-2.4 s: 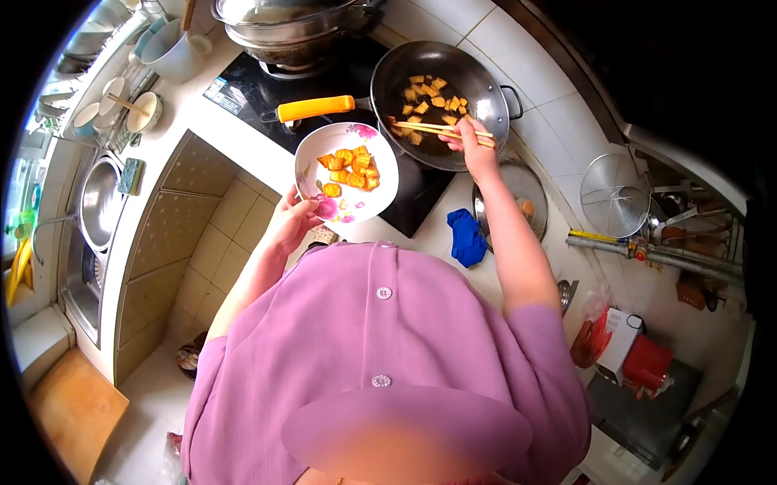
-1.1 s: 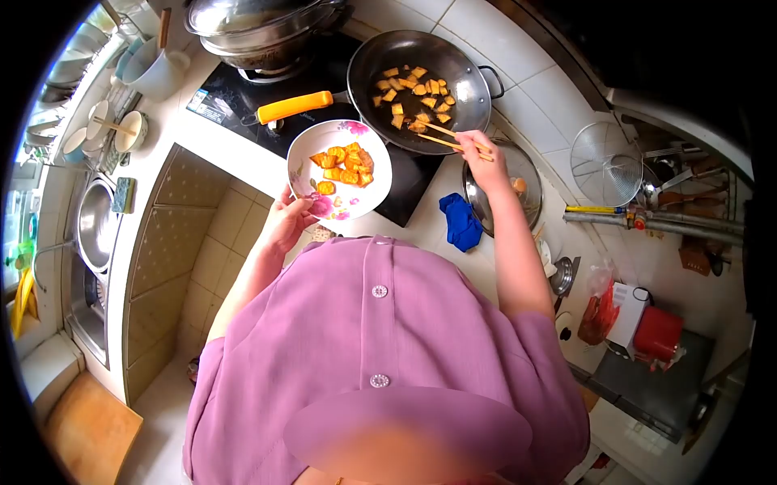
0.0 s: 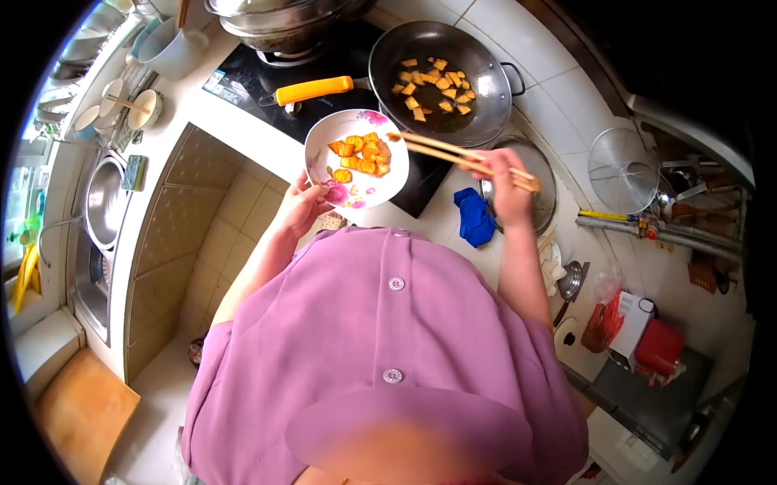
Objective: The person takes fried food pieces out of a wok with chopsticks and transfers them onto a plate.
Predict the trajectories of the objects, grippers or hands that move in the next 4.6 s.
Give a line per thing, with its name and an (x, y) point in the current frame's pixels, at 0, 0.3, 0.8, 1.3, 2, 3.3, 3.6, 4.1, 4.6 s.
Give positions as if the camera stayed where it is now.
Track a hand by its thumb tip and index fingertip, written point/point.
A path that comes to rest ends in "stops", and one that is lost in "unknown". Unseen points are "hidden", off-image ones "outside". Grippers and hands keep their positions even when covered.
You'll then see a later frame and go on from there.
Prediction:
pair of wooden chopsticks: (466, 158) (468, 138) (467, 129) (473, 154) (466, 133) (463, 153) (461, 136) (430, 99) (460, 129)
fried food piece: (393, 136) (363, 147) (361, 147) (363, 147) hidden hidden hidden hidden hidden
fried food piece: (419, 115) (419, 115) (419, 115) (419, 115) (430, 114) (390, 134) hidden hidden hidden
fried food piece: hidden hidden hidden hidden hidden (399, 92) (399, 92) (399, 92) (405, 116)
right hand: (496, 155)/(480, 156) (486, 134)/(476, 136) (483, 130)/(477, 129) (504, 152)/(488, 152) (472, 133)/(470, 131) (503, 149)/(488, 155) (497, 132)/(480, 136) (431, 98)/(432, 98) (483, 120)/(472, 126)

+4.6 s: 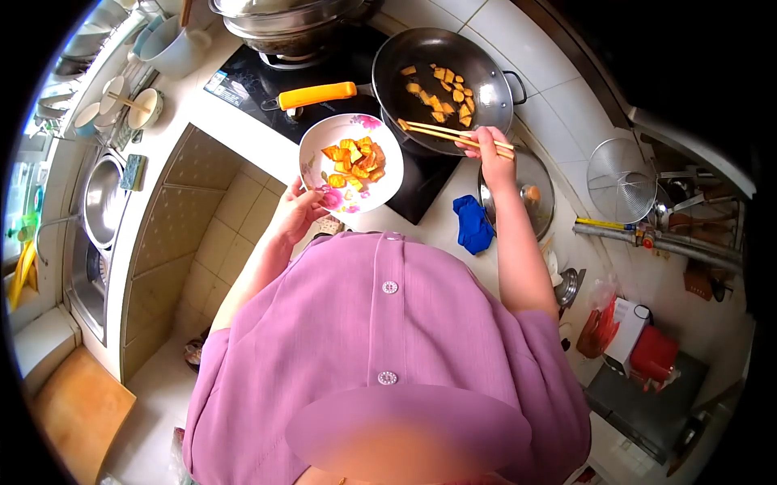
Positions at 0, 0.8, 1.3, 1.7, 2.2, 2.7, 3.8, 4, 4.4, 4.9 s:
pair of wooden chopsticks: (458, 137) (457, 151) (478, 137) (466, 128) (479, 151) (480, 152) (464, 86) (478, 101) (480, 151) (481, 155)
fried food piece: hidden hidden (423, 104) (425, 105) (426, 134) (423, 126) hidden hidden hidden hidden
right hand: (482, 128)/(470, 134) (478, 153)/(469, 149) (486, 136)/(481, 135) (473, 127)/(472, 127) (500, 143)/(489, 150) (511, 151)/(498, 156) (465, 89)/(465, 88) (502, 95)/(491, 98) (510, 153)/(497, 158) (507, 157)/(495, 163)

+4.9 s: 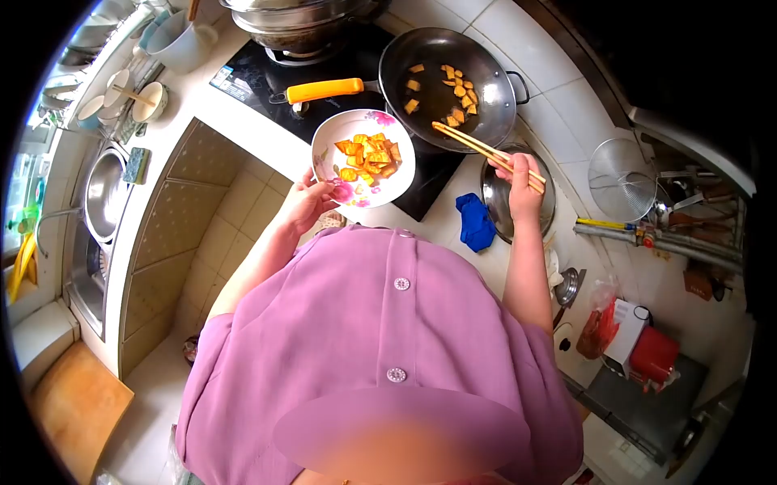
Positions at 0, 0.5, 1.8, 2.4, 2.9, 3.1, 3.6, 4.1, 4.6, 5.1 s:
pair of wooden chopsticks: (489, 153) (485, 153) (481, 151) (470, 139) (477, 153) (480, 155) (441, 163) (450, 106) (470, 143) (440, 167)
fried food piece: (410, 105) (410, 105) (432, 131) (432, 126) (439, 143) (443, 144) (378, 149) hidden hidden hidden
fried food piece: (413, 85) (413, 85) (413, 85) (413, 85) (413, 85) (413, 85) (413, 85) (423, 88) (425, 128) (380, 144)
right hand: (515, 154)/(502, 160) (526, 158)/(508, 162) (492, 150)/(487, 153) (484, 132)/(476, 135) (497, 146)/(490, 150) (501, 149)/(492, 154) (473, 158)/(459, 164) (454, 103)/(452, 102) (488, 137)/(481, 141) (468, 166)/(454, 167)

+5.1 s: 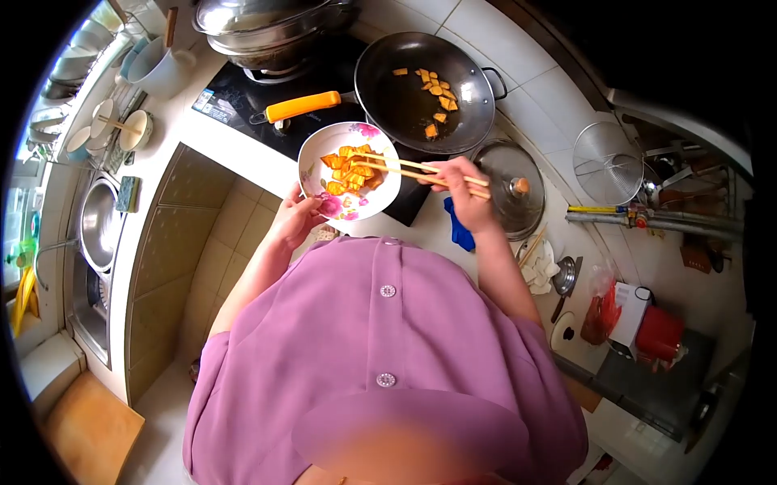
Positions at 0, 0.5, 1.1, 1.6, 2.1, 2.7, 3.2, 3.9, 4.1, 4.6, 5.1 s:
pair of wooden chopsticks: (421, 172) (464, 147) (468, 159) (431, 172) (466, 124) (484, 121) (475, 148) (441, 133) (454, 128) (467, 148) (426, 168)
fried food piece: (431, 130) (434, 132) (427, 147) (364, 153) hidden hidden hidden hidden hidden hidden hidden
fried food piece: hidden hidden hidden hidden hidden (445, 115) (413, 141) (400, 127) (401, 116) (413, 133) (360, 154)
right hand: (448, 168)/(436, 171) (471, 141)/(467, 145) (481, 151)/(475, 157) (459, 164)/(444, 169) (472, 122)/(470, 120) (498, 112)/(490, 119) (496, 138)/(486, 145) (450, 127)/(445, 129) (475, 119)/(465, 124) (490, 143)/(480, 147) (455, 162)/(443, 167)

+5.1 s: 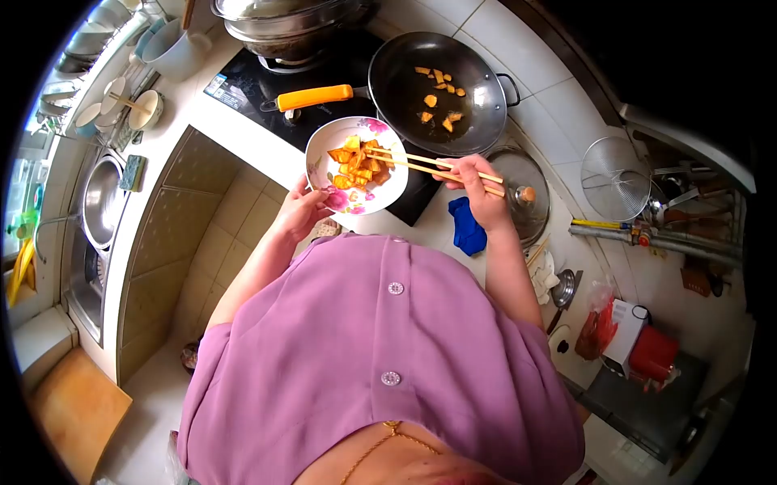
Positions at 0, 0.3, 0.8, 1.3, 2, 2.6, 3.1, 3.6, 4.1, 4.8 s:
pair of wooden chopsticks: (435, 169) (463, 137) (469, 135) (474, 154) (453, 123) (475, 162) (471, 152) (473, 145) (465, 143) (476, 152)
fried food piece: (426, 116) (427, 114) (422, 114) (411, 131) hidden hidden hidden hidden hidden hidden
round fried food piece: (430, 101) (430, 101) (430, 101) (430, 101) (426, 104) (430, 146) hidden hidden hidden hidden
fried food piece: hidden hidden hidden (437, 129) (437, 129) (437, 129) (437, 129) (433, 130) (419, 131) (418, 133)
right hand: (464, 164)/(452, 168) (470, 139)/(468, 138) (482, 134)/(476, 135) (503, 154)/(490, 156) (459, 123)/(459, 122) (495, 155)/(484, 161) (494, 150)/(483, 151) (485, 143)/(480, 144) (478, 135)/(472, 139) (504, 147)/(493, 151)

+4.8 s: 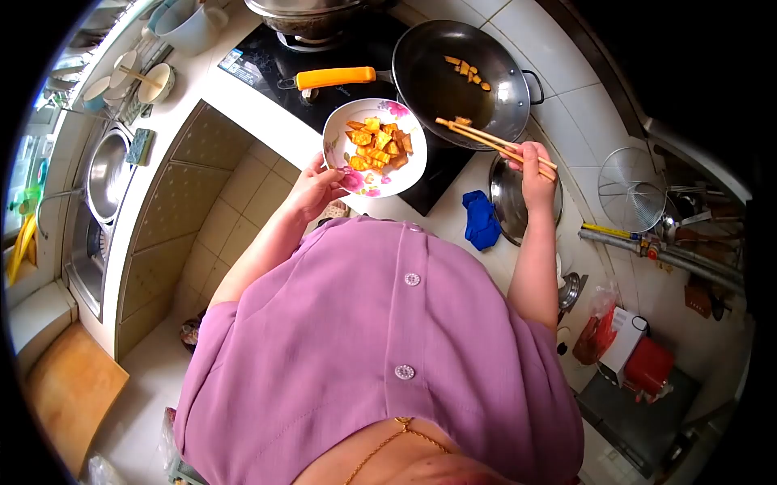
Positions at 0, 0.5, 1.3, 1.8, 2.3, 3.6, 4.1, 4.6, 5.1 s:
pair of wooden chopsticks: (499, 147) (454, 153) (497, 139) (498, 155) (487, 128) (485, 72) (507, 147) (452, 169) (486, 99)
fried food piece: (442, 122) (377, 132) hidden hidden hidden hidden hidden hidden hidden
fried food piece: (463, 121) (463, 121) (455, 122) (457, 138) hidden hidden hidden hidden hidden
right hand: (528, 145)/(516, 148) (498, 150)/(483, 156) (520, 135)/(509, 139) (515, 148)/(505, 155) (524, 132)/(508, 136) (495, 63)/(489, 68) (523, 150)/(512, 151) (489, 166)/(473, 172) (494, 98)/(493, 97)

